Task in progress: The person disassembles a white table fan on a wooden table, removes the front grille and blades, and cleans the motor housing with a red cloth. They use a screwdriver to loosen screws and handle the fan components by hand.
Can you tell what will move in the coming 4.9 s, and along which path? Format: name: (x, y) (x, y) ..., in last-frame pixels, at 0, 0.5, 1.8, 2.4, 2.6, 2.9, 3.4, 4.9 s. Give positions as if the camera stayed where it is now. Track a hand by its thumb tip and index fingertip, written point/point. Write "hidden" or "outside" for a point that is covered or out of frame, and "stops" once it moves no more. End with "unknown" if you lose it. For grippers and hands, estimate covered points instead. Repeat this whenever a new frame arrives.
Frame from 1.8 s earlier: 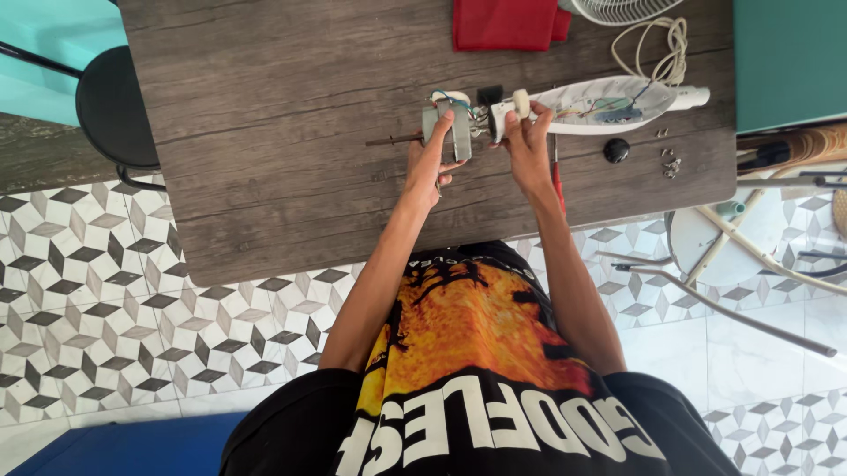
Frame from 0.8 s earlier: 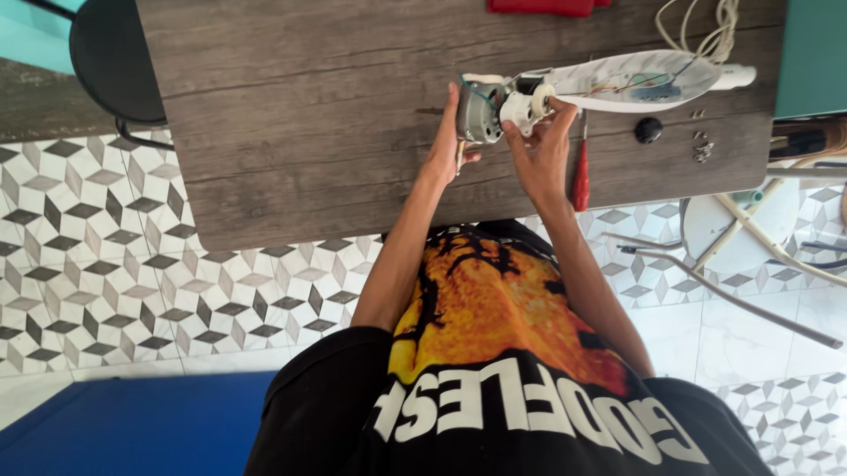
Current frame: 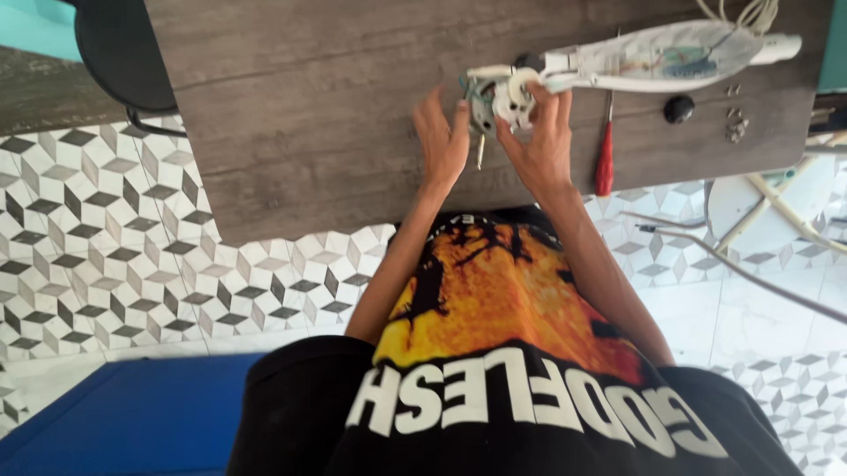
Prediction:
left hand: (472, 120)/(460, 100) (513, 122)/(496, 73) (513, 114)/(489, 71) (514, 116)/(493, 72) (512, 116)/(490, 71) (514, 114)/(487, 68) (514, 102)/(491, 63) (505, 90)/(492, 53)
right hand: (500, 123)/(532, 85) (509, 114)/(518, 80) (512, 85)/(507, 72) (493, 82)/(502, 71) (491, 72)/(497, 59) (492, 63)/(504, 54) (483, 63)/(504, 63) (496, 61)/(509, 49)

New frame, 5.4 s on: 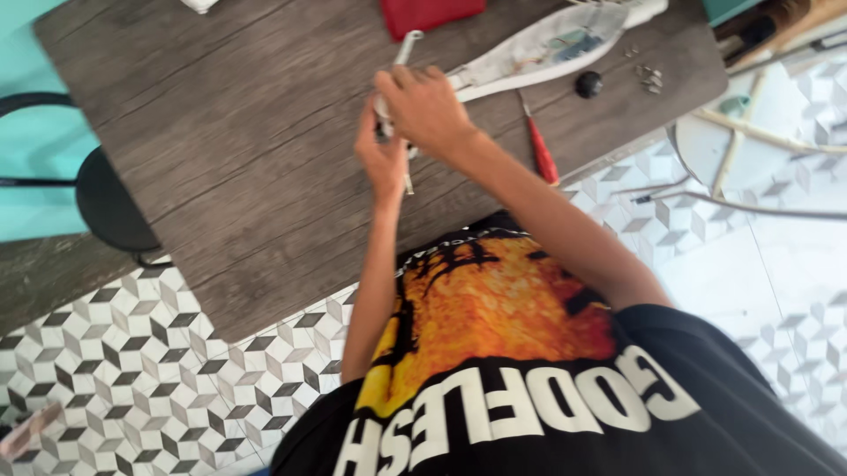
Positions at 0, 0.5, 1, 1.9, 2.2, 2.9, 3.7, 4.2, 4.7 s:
metal fan motor with white gearbox: (393, 126) (410, 118) (416, 110) (431, 119) (432, 119) (436, 118) (424, 120) stops
red-handled screwdriver: (536, 136) (552, 131) (562, 187) (555, 58) (555, 57) (527, 48) (515, 42) (491, 59) (458, 55)
left hand: (407, 111)/(381, 88) (412, 109)/(395, 86) (434, 107)/(413, 81) (456, 123)/(438, 100) (456, 124)/(439, 99) (461, 118)/(446, 91) (456, 100)/(445, 99) stops
right hand: (386, 111)/(390, 88) (543, 163)/(566, 151) (579, 198)/(600, 184) outside/(596, 29) outside/(601, 11) outside/(549, 30) outside/(547, 18) (545, 29)/(549, 35) (502, 16)/(497, 17)

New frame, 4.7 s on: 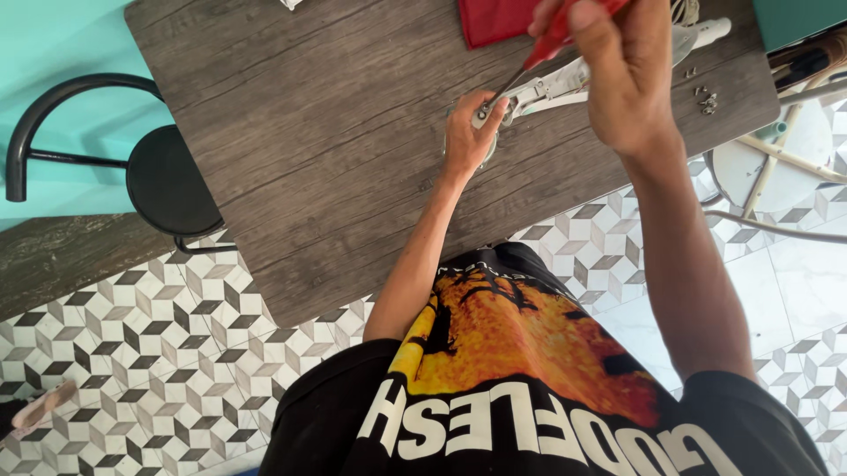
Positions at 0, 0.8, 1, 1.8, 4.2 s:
red-handled screwdriver: (551, 40) (542, 48) (533, 51) (585, 69) (572, 55)
right hand: (590, 10)/(583, 12) outside/(564, 2) outside/(548, 17) (621, 6)/(588, 34) (614, 11)/(592, 57)

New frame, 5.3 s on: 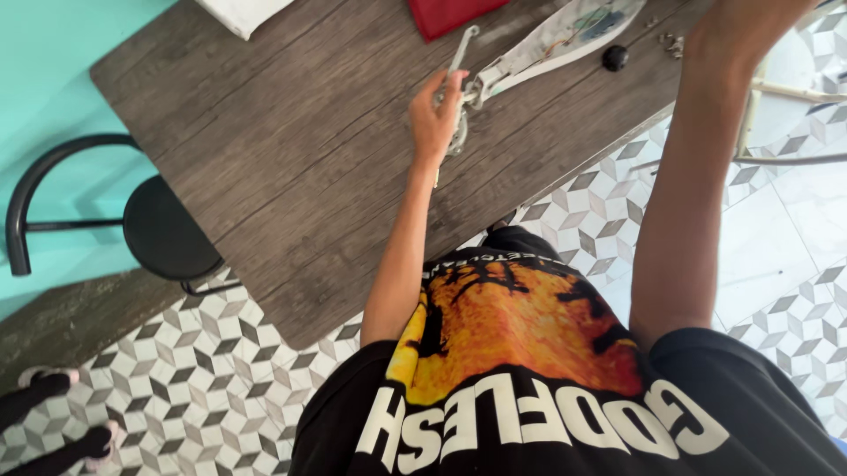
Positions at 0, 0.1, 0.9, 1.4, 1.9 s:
metal fan motor with white gearbox: (449, 116) (448, 123) (455, 119) (476, 110) (481, 116)
red-handled screwdriver: (660, 25) (668, 24) (528, 106) stops
left hand: (458, 80)/(466, 80) (451, 80)/(461, 81) (448, 74)/(458, 90) (464, 86)/(474, 76) (476, 89)/(482, 80)

